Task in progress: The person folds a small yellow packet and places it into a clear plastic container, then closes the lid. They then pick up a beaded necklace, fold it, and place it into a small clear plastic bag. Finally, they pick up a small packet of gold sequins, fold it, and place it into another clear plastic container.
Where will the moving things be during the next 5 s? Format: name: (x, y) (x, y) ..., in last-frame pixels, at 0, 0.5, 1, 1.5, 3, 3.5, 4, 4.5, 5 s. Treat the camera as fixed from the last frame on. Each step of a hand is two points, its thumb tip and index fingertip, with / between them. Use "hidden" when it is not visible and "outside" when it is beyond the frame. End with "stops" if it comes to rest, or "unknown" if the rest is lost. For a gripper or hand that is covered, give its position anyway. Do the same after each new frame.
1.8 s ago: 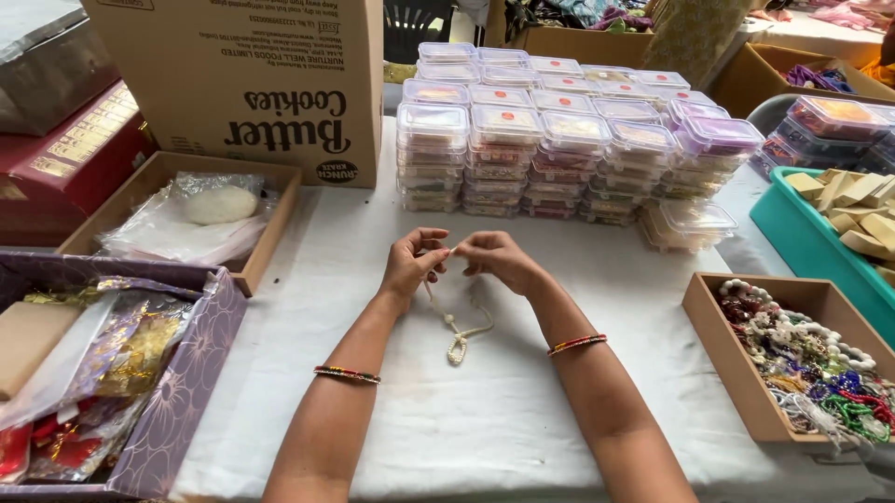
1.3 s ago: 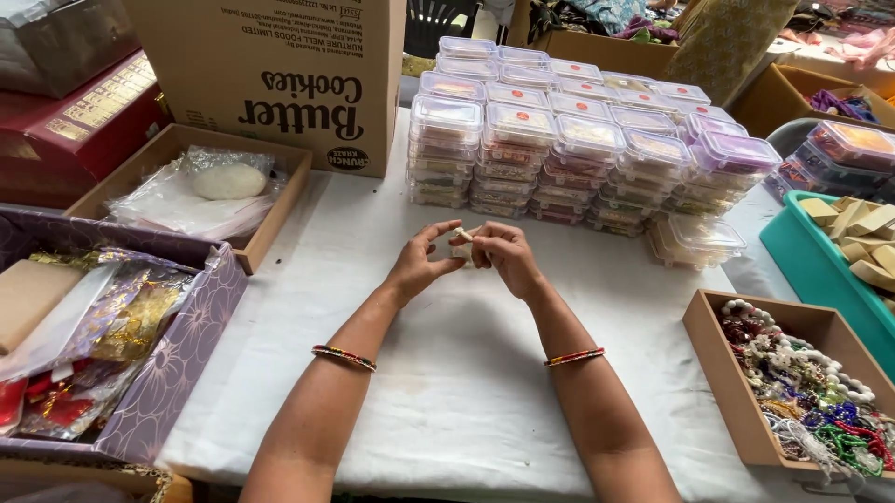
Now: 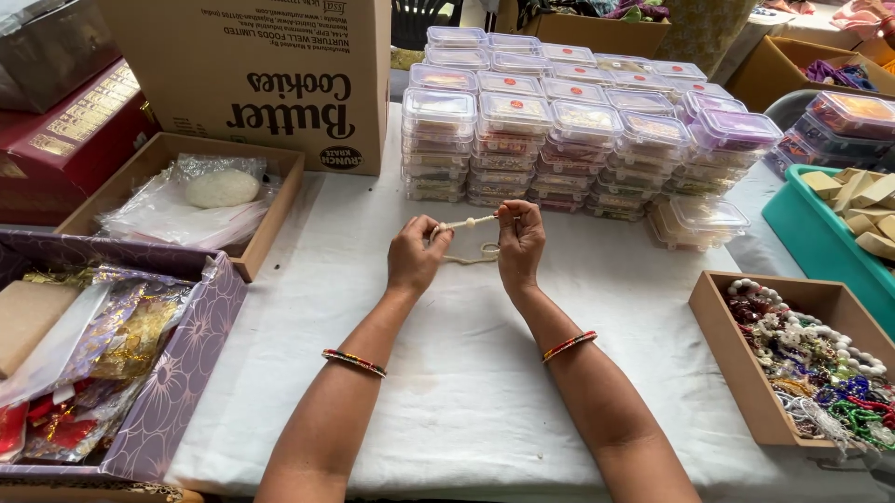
cream beaded necklace: (471, 235) (436, 252) (436, 243) (450, 258) (435, 256) (439, 242) (424, 235) (434, 256) (437, 243)
left hand: (449, 229)/(443, 236) (421, 213)/(438, 203) (424, 219)/(439, 204) (435, 244)/(444, 258) (429, 228)/(437, 253) (435, 234)/(451, 230) (433, 250)/(426, 232) (433, 246)/(446, 253) (435, 241)/(443, 246)
right hand: (502, 209)/(505, 206) (457, 237)/(453, 240) (445, 245)/(444, 251) (450, 247)/(455, 240) (440, 247)/(445, 244) (450, 237)/(461, 235) (438, 253)/(444, 246) (447, 241)/(446, 239) (446, 247)/(451, 241)

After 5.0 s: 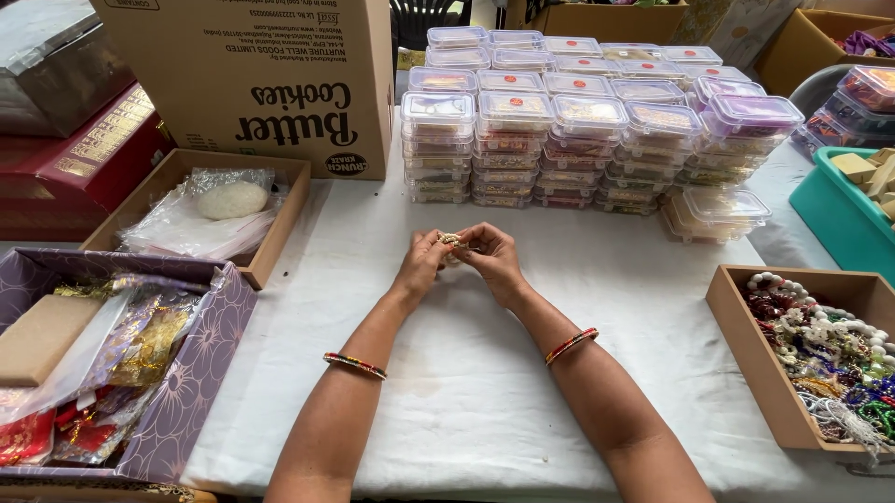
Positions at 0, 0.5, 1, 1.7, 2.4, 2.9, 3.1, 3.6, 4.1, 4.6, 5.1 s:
cream beaded necklace: (447, 243) (442, 252) (442, 258) (450, 264) (447, 262) (446, 267) (441, 251) (447, 254) (449, 262) (447, 249) (448, 262)
left hand: (446, 241)/(454, 246) (447, 255)/(448, 251) (443, 256)/(444, 251) (449, 257)/(448, 251) (449, 252)/(447, 236) (447, 253)/(446, 245) (440, 243)/(441, 231) (440, 246)/(444, 237) (443, 255)/(448, 243) (440, 247)/(443, 228) (440, 256)/(445, 235)

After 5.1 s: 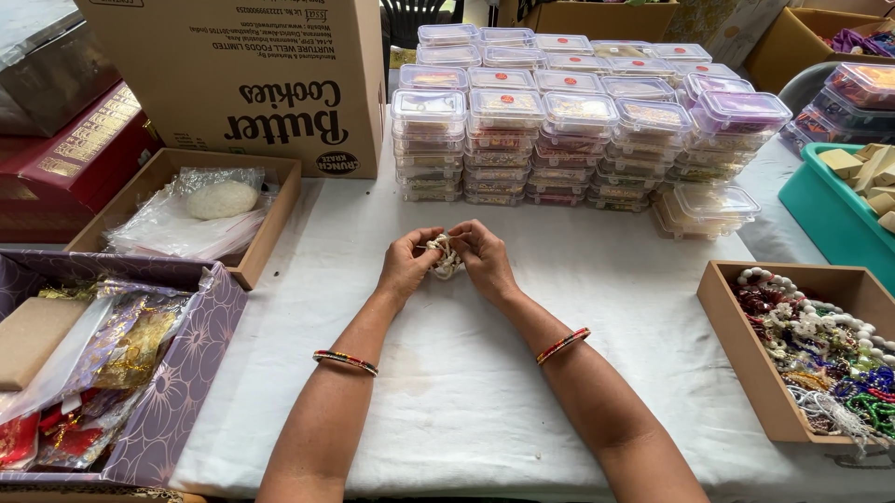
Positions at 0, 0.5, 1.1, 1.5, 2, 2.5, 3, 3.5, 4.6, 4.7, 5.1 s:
cream beaded necklace: (445, 257) (435, 248) (441, 249) (440, 253) (443, 254) (442, 250) (450, 251) (449, 244) (456, 229) stops
left hand: (437, 250)/(442, 230) (436, 244)/(435, 225) (439, 237)/(441, 228) (434, 234)/(436, 230) (441, 247)/(436, 227) (431, 233)/(430, 226) (448, 253)/(449, 231) (441, 238)/(448, 227) (404, 169)/(402, 160) (371, 139)/(361, 129) (233, 183)/(205, 174)
right hand: (454, 241)/(451, 235) (444, 249)/(443, 243) (449, 242)/(441, 244) (452, 245)/(451, 237) (455, 234)/(453, 234) (449, 240)/(445, 233) (452, 239)/(454, 240) (463, 229)/(450, 230) (467, 214)/(459, 215) stops

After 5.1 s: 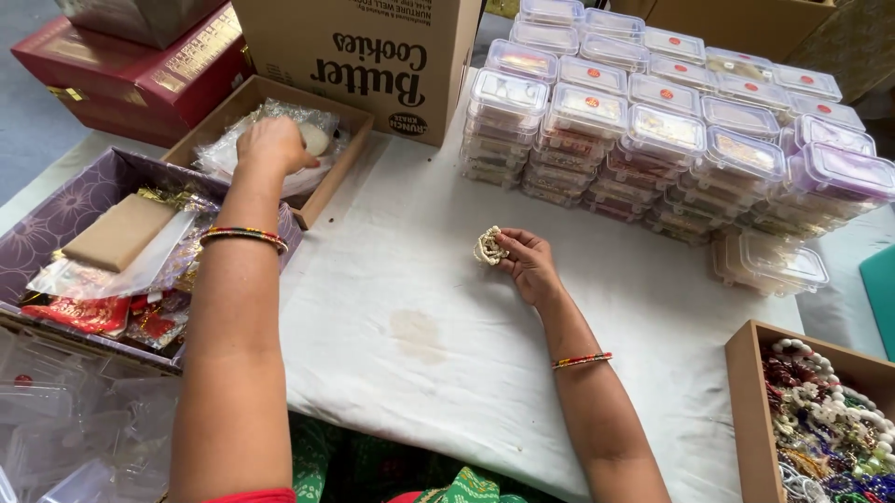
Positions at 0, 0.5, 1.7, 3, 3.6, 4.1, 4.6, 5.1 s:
cream beaded necklace: (489, 246) (489, 248) (518, 238) (489, 266) (518, 223) (500, 244) stops
small clear zip bag: hidden hidden (483, 205) (490, 239) (503, 245) (498, 247) (506, 234) (509, 234)
left hand: (315, 163)/(295, 150) (280, 154)/(278, 147) (488, 235)/(484, 228) (474, 237)/(489, 227) (487, 244)/(506, 230) (495, 242)/(512, 233) (498, 227)/(510, 218) (510, 222)/(504, 225)
right hand: (502, 234)/(495, 231) (501, 235)/(494, 232) (534, 230)/(532, 223) (487, 257)/(488, 249) (521, 224)/(522, 215) (504, 249)/(504, 245) (493, 258)/(500, 250) (516, 249)/(517, 242)

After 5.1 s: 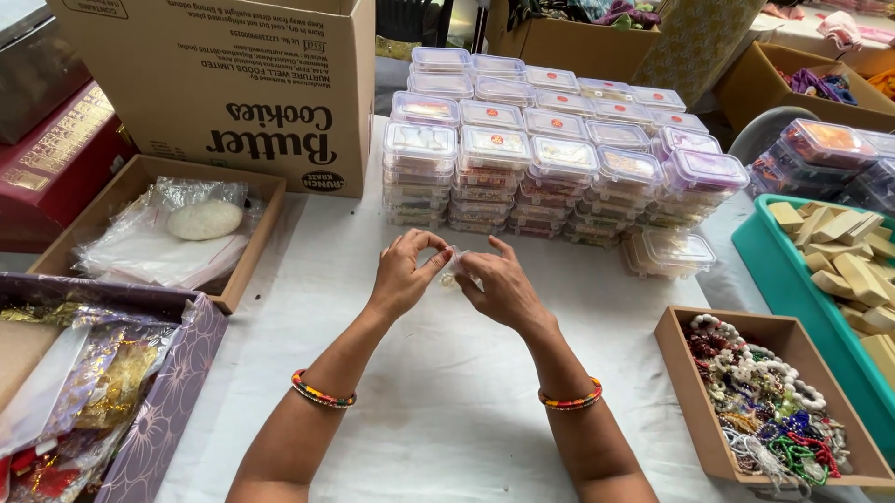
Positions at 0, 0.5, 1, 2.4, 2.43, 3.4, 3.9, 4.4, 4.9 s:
cream beaded necklace: (450, 278) (437, 274) (458, 253) (432, 282) (433, 281) (427, 281) (434, 277) (440, 275) (440, 265)
small clear zip bag: (452, 267) (450, 264) (455, 246) (454, 271) (455, 269) (449, 278) (455, 273) (447, 268) (444, 261)
left hand: (451, 256)/(445, 259) (445, 244)/(443, 247) (423, 277)/(424, 225) (431, 268)/(433, 271) (430, 267)/(432, 270) (420, 266)/(428, 264) (430, 283)/(438, 262) (443, 281)/(446, 261) (435, 273)/(439, 253)
right hand: (461, 280)/(461, 273) (452, 269)/(468, 245) (480, 251)/(483, 248) (476, 263)/(474, 264) (474, 266)/(473, 264) (483, 266)/(478, 262) (471, 271)/(491, 237) (458, 270)/(456, 264) (442, 284)/(434, 279)

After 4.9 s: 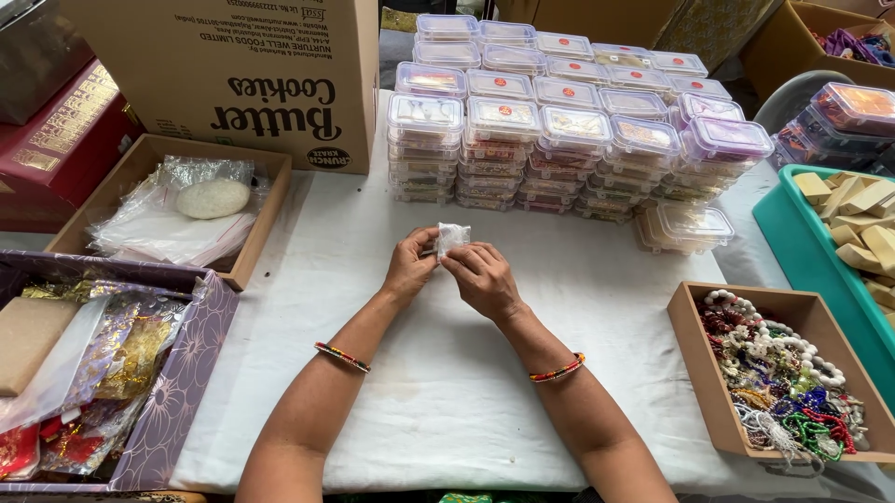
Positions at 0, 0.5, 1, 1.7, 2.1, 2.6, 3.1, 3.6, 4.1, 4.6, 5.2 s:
cream beaded necklace: (449, 243) (446, 244) (451, 252) (449, 250) (448, 244) (440, 249) (435, 245) (452, 239) (453, 242) (455, 238) (496, 214)
small clear zip bag: (453, 239) (446, 241) (451, 249) (449, 248) (448, 243) (442, 248) (436, 243) (456, 237) (456, 239) (458, 236) (500, 211)
shiny gold-patterned pouch: (136, 344) (136, 344) (136, 344) (136, 344) (136, 344) (136, 344) (136, 344) (136, 344) (136, 344) (142, 331) (437, 202)
left hand: (444, 251)/(448, 231) (434, 249)/(441, 236) (442, 243)/(437, 223) (436, 240)/(426, 236) (434, 245)/(441, 231) (441, 255)/(446, 236) (436, 254)/(440, 234) (312, 195)/(309, 176) (110, 342)/(73, 300) (125, 271)/(130, 269) (420, 213)/(425, 207)
right hand: (450, 262)/(442, 258) (459, 251)/(457, 248) (466, 249)/(473, 219) (465, 251)/(465, 233) (462, 254)/(466, 249) (455, 260)/(449, 240) (451, 256)/(444, 244) (465, 246)/(461, 236) (466, 249)/(460, 239) (468, 244)/(462, 235) (501, 225)/(500, 217)

